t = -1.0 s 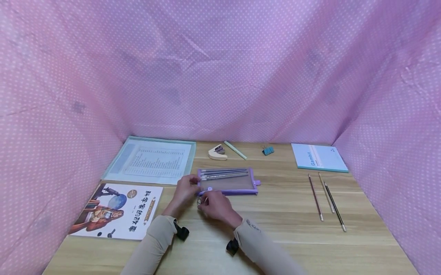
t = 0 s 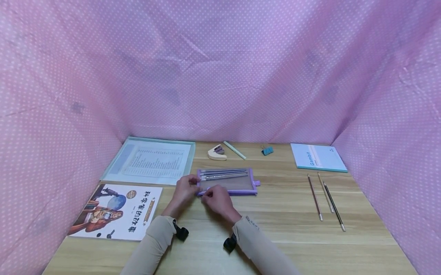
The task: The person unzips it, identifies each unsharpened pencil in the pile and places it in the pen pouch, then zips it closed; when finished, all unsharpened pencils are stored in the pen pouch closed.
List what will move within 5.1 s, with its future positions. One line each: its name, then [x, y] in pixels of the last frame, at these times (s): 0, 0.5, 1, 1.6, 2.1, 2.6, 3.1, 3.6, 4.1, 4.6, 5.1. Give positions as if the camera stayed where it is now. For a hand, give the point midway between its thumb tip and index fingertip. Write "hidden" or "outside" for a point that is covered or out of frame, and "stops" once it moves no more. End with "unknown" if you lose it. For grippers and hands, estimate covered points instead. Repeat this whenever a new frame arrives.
right hand: [200, 201] [202, 202] [215, 199] [221, 198] [227, 197] [232, 197] [238, 196] [245, 196] [250, 195] [260, 194] [263, 196]

